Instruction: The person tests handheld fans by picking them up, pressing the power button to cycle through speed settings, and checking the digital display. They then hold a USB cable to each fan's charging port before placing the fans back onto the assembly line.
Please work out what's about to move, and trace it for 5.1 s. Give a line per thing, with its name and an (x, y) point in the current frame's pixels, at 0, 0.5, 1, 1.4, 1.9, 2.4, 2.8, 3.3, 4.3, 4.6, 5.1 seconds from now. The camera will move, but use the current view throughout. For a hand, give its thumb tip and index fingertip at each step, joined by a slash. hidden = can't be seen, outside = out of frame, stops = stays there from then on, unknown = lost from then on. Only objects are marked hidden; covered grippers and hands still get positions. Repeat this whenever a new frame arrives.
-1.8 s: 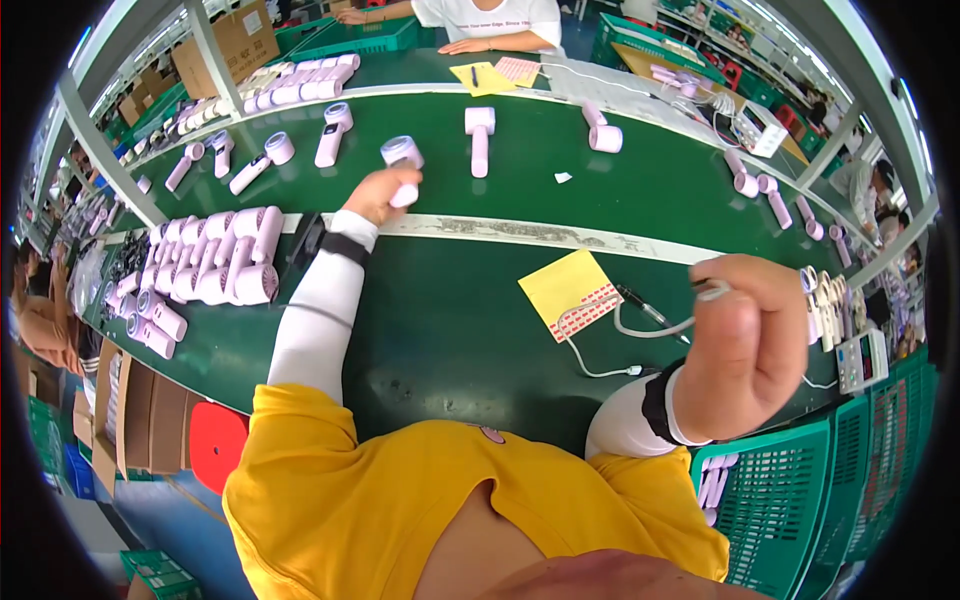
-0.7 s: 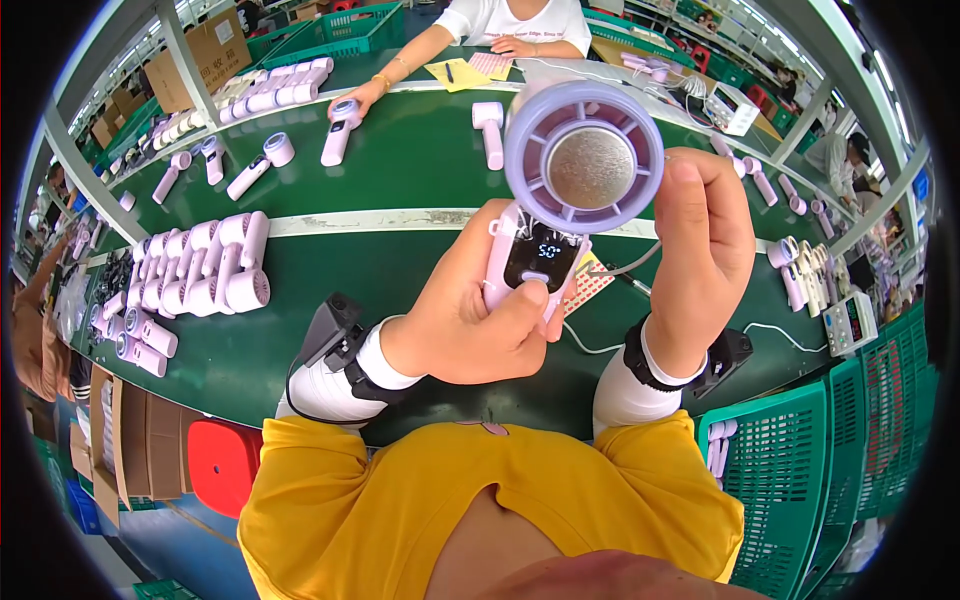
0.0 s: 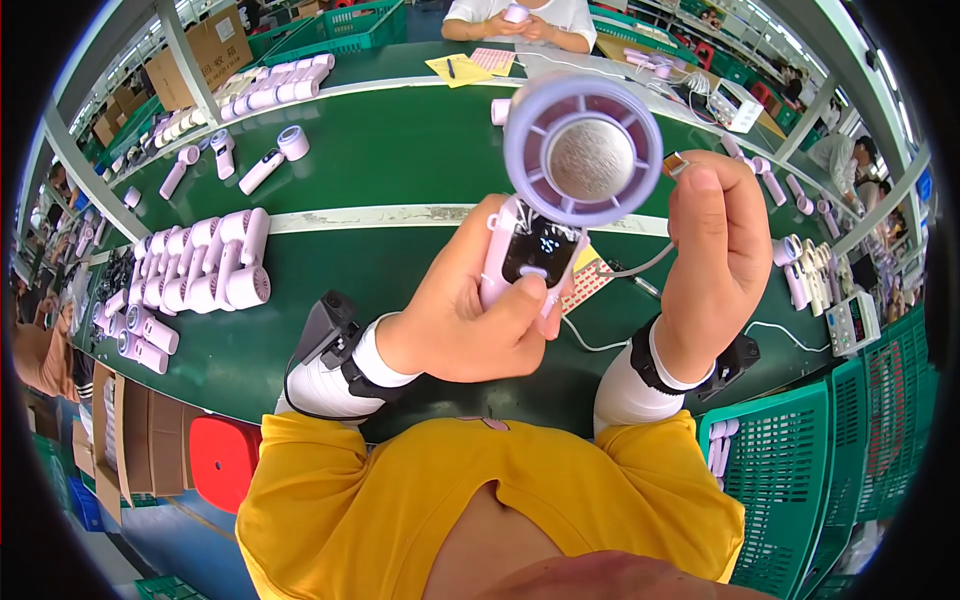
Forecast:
lilac handheld fan: (552, 207) (581, 237) (581, 216) (371, 291) (201, 379) (208, 351) stops
grey USB cable: (633, 271) (645, 282) (648, 296) (616, 271) (624, 259) (619, 254) (582, 259) (582, 244) (616, 228) (593, 236) (579, 259)
lilac handheld fan: (142, 351) (142, 351) (142, 351) (142, 351) (142, 351) (142, 351) (134, 350) (131, 367) (111, 340) stops
lilac handheld fan: (153, 330) (153, 330) (153, 330) (153, 330) (153, 330) (153, 330) (143, 324) (137, 339) (117, 314) (120, 323) (121, 327)
left hand: (541, 295)/(552, 217) (556, 330)/(567, 246) (546, 309)/(555, 257) (370, 333)/(381, 287) (214, 375)/(219, 379) (177, 350)/(177, 364) (157, 326)/(144, 343) (146, 348)/(142, 359) (121, 315)/(118, 331) (126, 332)/(125, 343) (188, 341)/(176, 344)
right hand: (698, 176)/(681, 170) (725, 186)/(703, 176) (768, 214)/(757, 186) (775, 218)/(798, 188) (768, 196)/(780, 153) (755, 165)/(759, 129) (701, 122)/(686, 114) (680, 111)/(671, 114) (659, 100)/(659, 106) (656, 102)/(654, 108) (796, 157)/(774, 150)

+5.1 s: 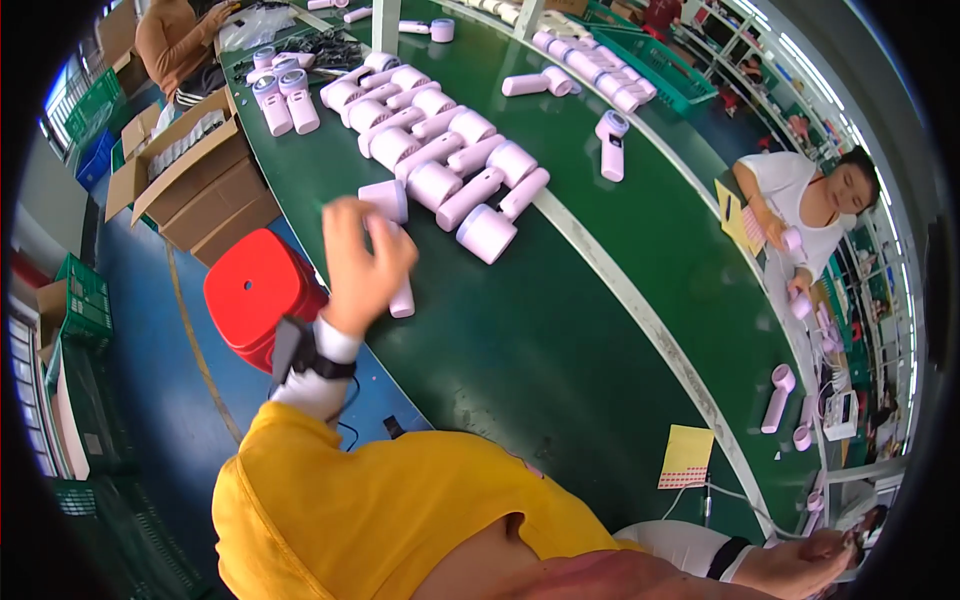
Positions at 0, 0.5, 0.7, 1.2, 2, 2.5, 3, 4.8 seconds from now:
lilac handheld fan: (390, 232) (368, 221) (360, 224) (437, 239) (335, 128) (329, 129) (330, 127) (333, 137)
grey USB cable: (738, 496) (725, 510) (729, 512) (724, 510) (716, 499) (723, 502) (730, 510) hidden
left hand: (383, 209)/(367, 197) (366, 256)/(352, 250) (354, 260)/(335, 270) (428, 289)/(422, 274) (356, 135)/(332, 135) (362, 142)/(350, 137) (350, 137)/(332, 146) (362, 157)/(355, 152)

